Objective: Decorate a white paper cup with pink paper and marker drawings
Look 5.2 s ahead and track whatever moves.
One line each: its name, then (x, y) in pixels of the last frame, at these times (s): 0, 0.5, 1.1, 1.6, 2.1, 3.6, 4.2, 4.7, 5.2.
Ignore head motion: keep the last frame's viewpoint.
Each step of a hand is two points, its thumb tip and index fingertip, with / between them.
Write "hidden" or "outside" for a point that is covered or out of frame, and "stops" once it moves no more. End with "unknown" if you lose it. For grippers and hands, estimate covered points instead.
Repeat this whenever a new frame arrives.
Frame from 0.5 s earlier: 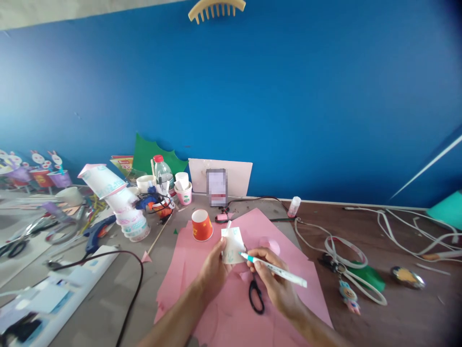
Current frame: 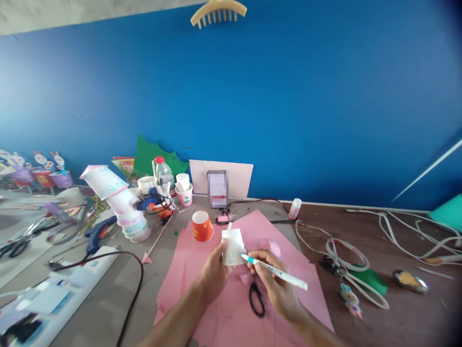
white marker with teal band: (276, 272) (275, 269) (275, 269) (275, 269) (277, 269) (296, 251) (275, 267) stops
right hand: (256, 259)/(248, 259) (256, 259)/(249, 258) (256, 257)/(249, 257) (256, 257)/(249, 256) (258, 257)/(250, 256) (277, 239)/(271, 236) (258, 256)/(250, 257) stops

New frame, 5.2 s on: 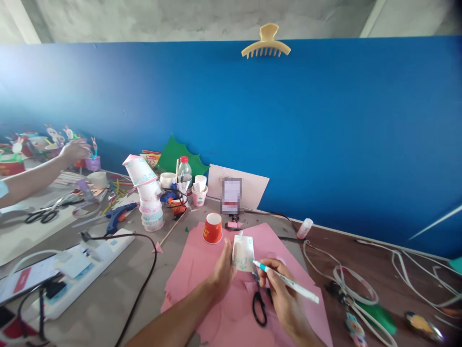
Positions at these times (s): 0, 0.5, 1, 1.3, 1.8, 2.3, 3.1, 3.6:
left hand: (230, 236)/(249, 244) (231, 237)/(251, 250) (231, 237)/(254, 250) stops
right hand: (269, 266)/(261, 265) (269, 266)/(261, 267) (268, 266)/(261, 266) (269, 266)/(260, 267) (269, 266)/(260, 267) (267, 268)/(258, 270) (267, 270)/(259, 277) (265, 270)/(259, 277)

